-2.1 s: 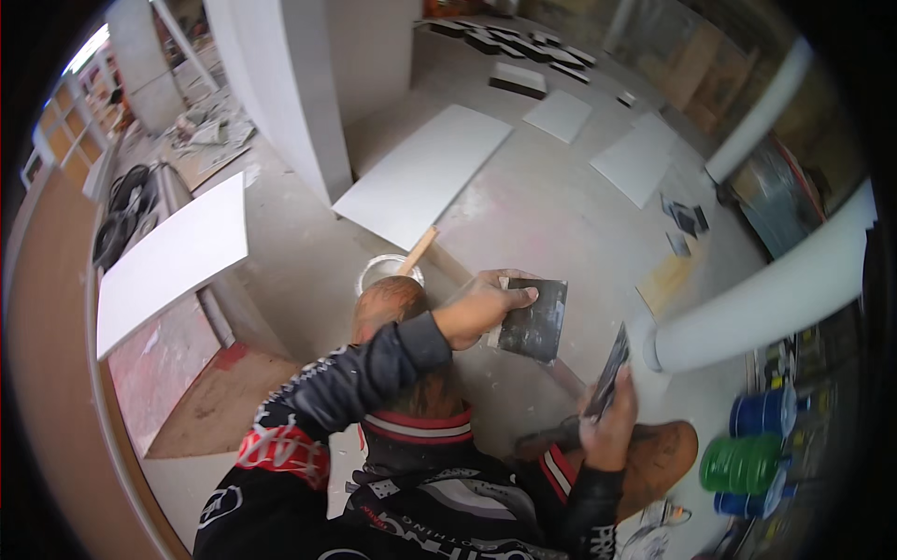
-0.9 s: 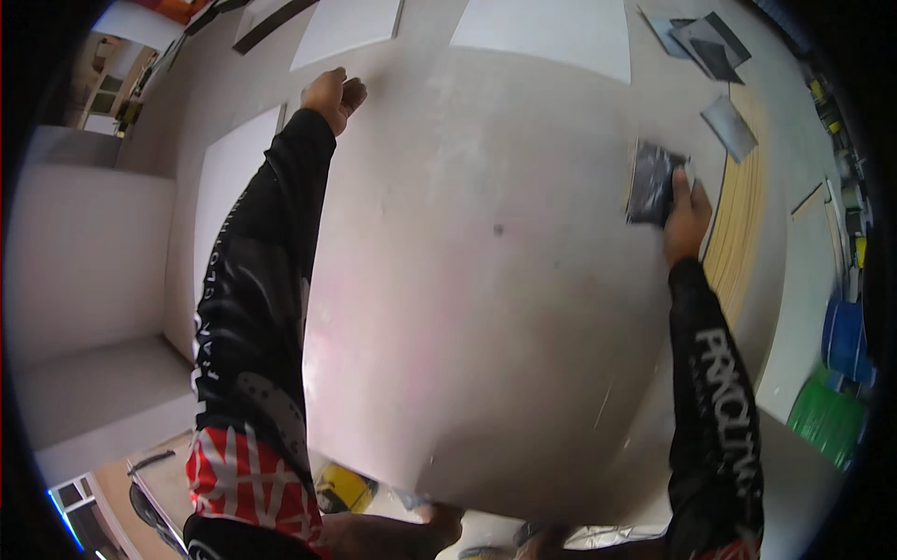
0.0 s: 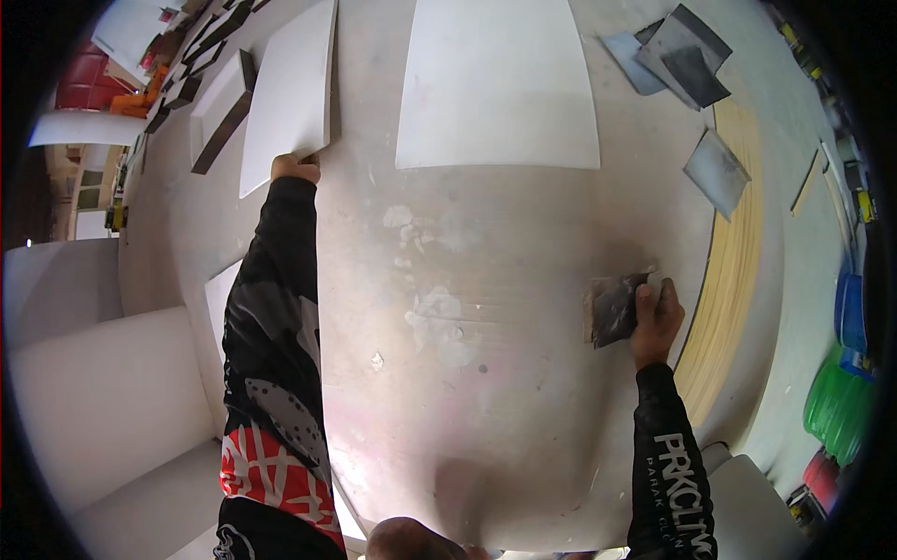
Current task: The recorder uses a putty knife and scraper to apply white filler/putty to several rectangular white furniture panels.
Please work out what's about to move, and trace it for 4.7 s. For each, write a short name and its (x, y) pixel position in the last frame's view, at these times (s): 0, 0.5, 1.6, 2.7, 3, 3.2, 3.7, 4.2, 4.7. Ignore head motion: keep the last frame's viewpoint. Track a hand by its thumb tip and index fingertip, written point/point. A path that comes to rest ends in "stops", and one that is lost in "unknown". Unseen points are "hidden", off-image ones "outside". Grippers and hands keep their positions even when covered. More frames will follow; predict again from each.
rectangular white panel: (290, 91) (250, 76) outside outside (487, 519) (508, 523) (501, 533) (513, 500) (503, 494)
wide square metal scraper: (617, 308) (611, 297) outside outside outside outside outside outside outside
dark mottled putty knife blade: (619, 308) (614, 297) outside outside outside outside outside outside outside
left hand: (282, 148)/(290, 144) (215, 112)/(233, 93) outside/(508, 558) outside (482, 540)/(493, 531) (514, 544)/(519, 531) (515, 555)/(516, 543) (509, 534)/(514, 524) (481, 543)/(484, 529)
right hand: (643, 283)/(646, 293) (638, 278)/(648, 273) outside outside outside outside outside outside outside

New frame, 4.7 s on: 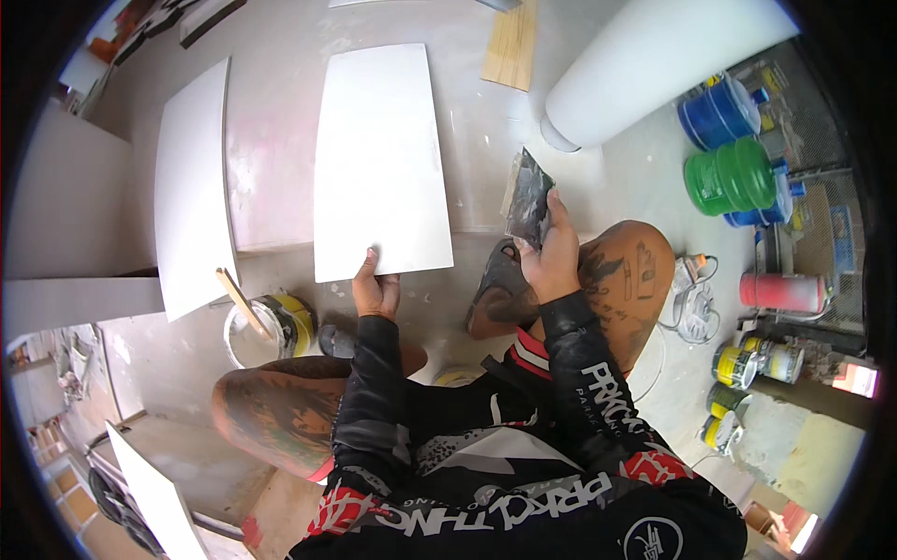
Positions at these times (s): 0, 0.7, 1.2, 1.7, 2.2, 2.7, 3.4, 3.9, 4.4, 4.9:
rectangular white panel: (380, 157) (396, 155) (400, 159) (393, 167) (374, 154) stops
wide square metal scraper: (526, 199) (517, 199) (524, 201) (489, 208) (464, 225) (402, 223) (148, 328) (176, 330) (190, 348) (249, 366)
dark mottled putty knife blade: (530, 200) (521, 201) (526, 202) (491, 208) (467, 224) (470, 183) (350, 339) (281, 317) (293, 348) (246, 340)
flat wooden stirring stick: (242, 302) (242, 302) (242, 302) (242, 302) (242, 302) (242, 302) (242, 302) (242, 310) (246, 330) (193, 331)
left hand: (369, 250)/(370, 240) (391, 253)/(389, 244) (415, 256)/(420, 251) (416, 269)/(422, 278) (425, 224)/(454, 221) (383, 235)/(402, 236) (139, 335)/(151, 334) (166, 341)/(176, 331) (179, 348)/(188, 343) (272, 375)/(239, 363)
right hand: (557, 191)/(542, 186) (551, 190)/(533, 179) (546, 191)/(533, 188) (505, 195)/(503, 192) (481, 192)/(473, 194) (497, 169)/(491, 167) (356, 317)/(349, 311) (237, 303)/(248, 289) (250, 335)/(256, 326) (187, 320)/(191, 303)

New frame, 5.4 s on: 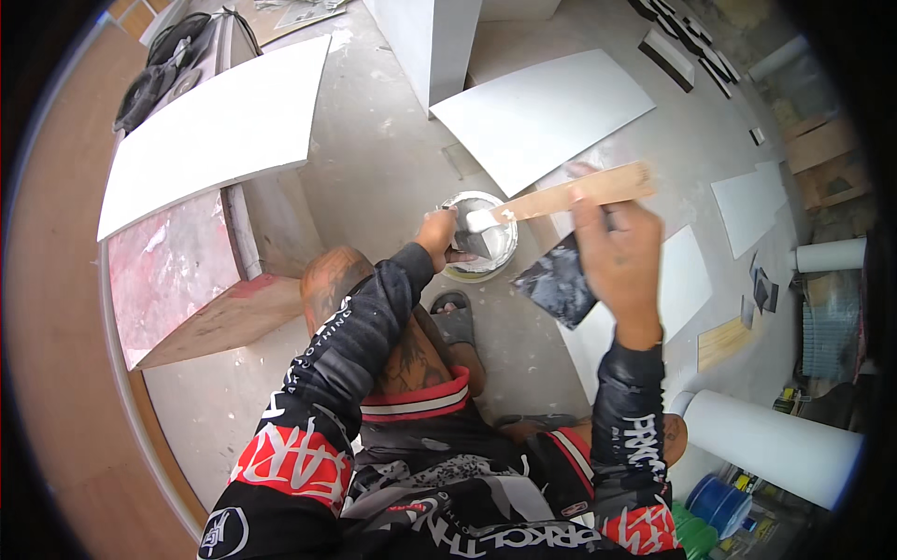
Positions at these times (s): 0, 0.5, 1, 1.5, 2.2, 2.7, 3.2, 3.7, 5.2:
wide square metal scraper: (469, 235) (464, 206) (536, 214) (620, 277) (669, 311) (632, 167) (615, 184) (604, 180) (627, 168)
dark mottled putty knife blade: (558, 281) (510, 258) (557, 255) (703, 331) (700, 354) (703, 274) (695, 248) (702, 253) (648, 272)
flat wooden stirring stick: (561, 197) (523, 206) (544, 217) stops
left hand: (456, 208)/(459, 215) (466, 213)/(453, 219) (526, 229)/(554, 199) (610, 312)/(639, 301) (685, 279)/(677, 293) (621, 134)/(625, 140) (603, 142)/(607, 150) (586, 144)/(595, 148) (607, 138)/(614, 144)
right hand: (577, 194)/(577, 176) (525, 214)/(526, 221) (585, 251)/(576, 243) (724, 350)/(724, 328) (693, 382)/(702, 354) (712, 288)/(705, 270) (694, 260)/(693, 244) (704, 261)/(703, 249) (654, 288)/(646, 270)

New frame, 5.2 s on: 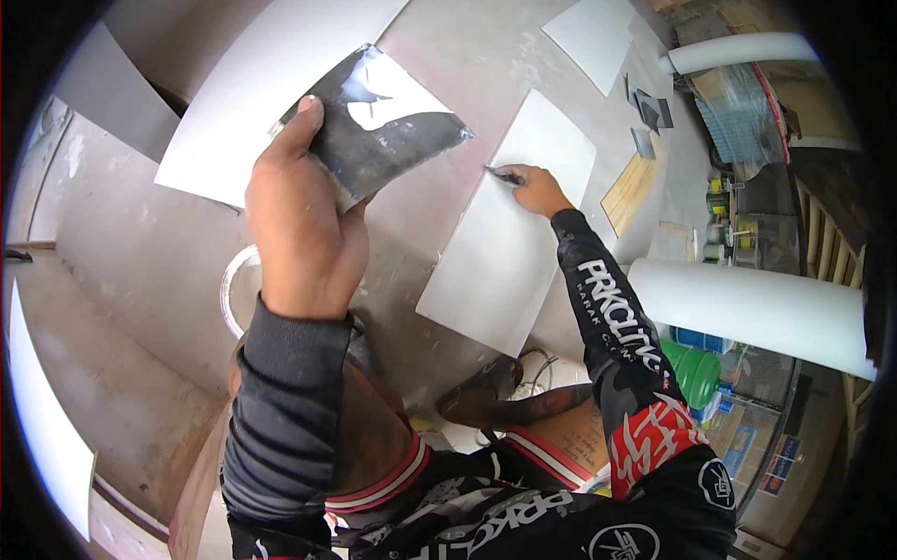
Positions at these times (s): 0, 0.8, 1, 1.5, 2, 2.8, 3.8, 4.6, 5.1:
wide square metal scraper: (376, 123) (405, 177) (404, 198) (501, 290) (491, 252) (488, 232) (431, 137) (454, 183) (521, 307)
dark mottled putty knife blade: (505, 175) (433, 326) (455, 335) (549, 324) (607, 214) (566, 124) (513, 185) (448, 344) (571, 346)
left hand: (310, 105)/(334, 99) (358, 153)/(372, 145) (365, 175)/(376, 171) (484, 249)/(504, 254) (466, 284)/(517, 252) (463, 267)/(505, 223) (399, 113)/(415, 133) (425, 156)/(434, 176) (504, 280)/(517, 283)
right hand: (521, 190)/(502, 173) (440, 344)/(430, 317) (480, 359)/(464, 334) (557, 348)/(548, 315) (612, 220)/(600, 202) (569, 132)/(567, 120) (529, 201)/(512, 183) (454, 362)/(444, 339) (564, 359)/(580, 328)

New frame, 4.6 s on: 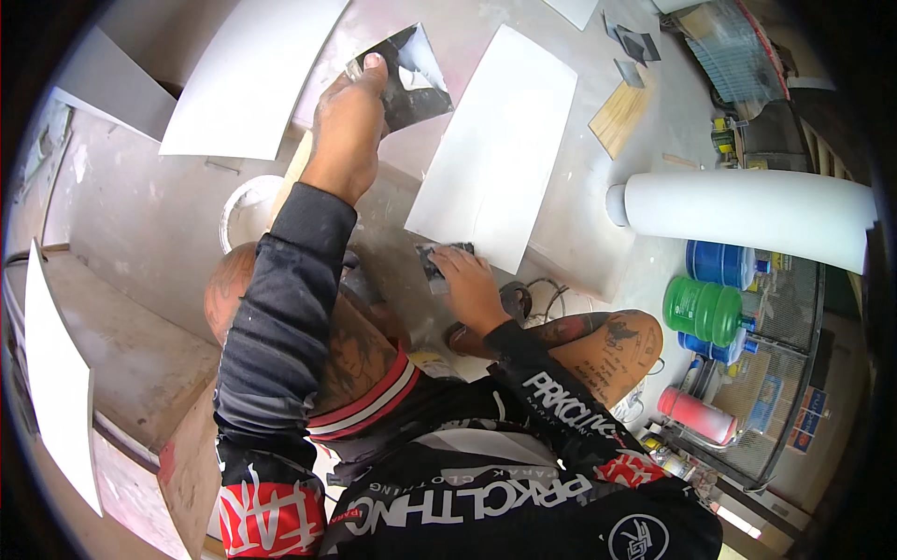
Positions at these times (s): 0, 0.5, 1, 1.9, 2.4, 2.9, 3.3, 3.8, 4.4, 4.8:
wide square metal scraper: (405, 80) (490, 186) (478, 134) (461, 136) (458, 108) (460, 90) (457, 119) (471, 175) (498, 161) (474, 146)
dark mottled putty knife blade: (442, 263) (544, 214) (581, 142) (561, 64) (531, 72) (498, 153) (459, 232) (546, 247) (597, 131) (561, 68)
left hand: (374, 60)/(388, 79) (466, 158)/(484, 165) (466, 160)/(502, 135) (446, 159)/(471, 120) (441, 125)/(455, 99) (457, 101)/(452, 94) (455, 107)/(447, 118) (448, 144)/(464, 157) (457, 194)/(516, 160) (436, 178)/(480, 138)
right hand: (450, 282)/(437, 258) (544, 236)/(546, 187) (597, 154)/(573, 122) (558, 69)/(556, 61) (545, 82)/(531, 70) (515, 168)/(499, 150) (474, 250)/(464, 226) (538, 277)/(532, 240) (610, 145)/(590, 123) (569, 76)/(561, 64)

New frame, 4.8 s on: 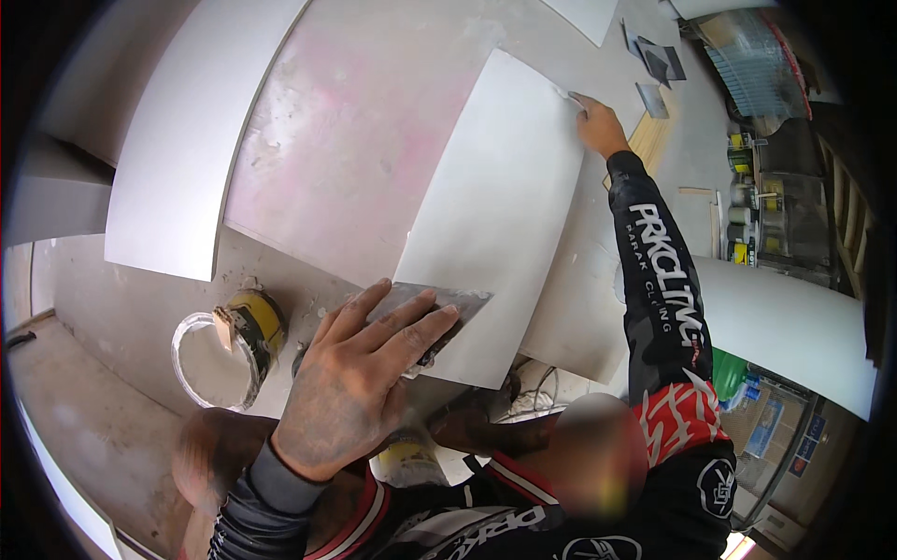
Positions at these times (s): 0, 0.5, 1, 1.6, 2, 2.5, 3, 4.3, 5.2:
wide square metal scraper: (435, 319) (440, 319) (442, 302) (391, 285) (402, 325) (450, 416) (476, 340) (452, 324) (390, 317)
dark mottled putty knife blade: (573, 101) (579, 104) (564, 115) (483, 281) (450, 383) (503, 456) (600, 259) (566, 99) (479, 326)
left hand: (384, 372)/(444, 311) (398, 369)/(455, 310) (400, 342)/(437, 288) (341, 260)/(381, 248) (351, 303)/(384, 285) (424, 402)/(448, 397) (421, 371)/(494, 341) (407, 368)/(467, 312) (339, 303)/(372, 290)
right hand: (583, 113)/(574, 95) (582, 111)/(578, 95) (574, 132)/(551, 111) (496, 295)/(482, 274) (458, 395)/(449, 375) (504, 459)/(509, 449) (601, 280)/(603, 261) (580, 114)/(565, 95) (491, 341)/(482, 318)

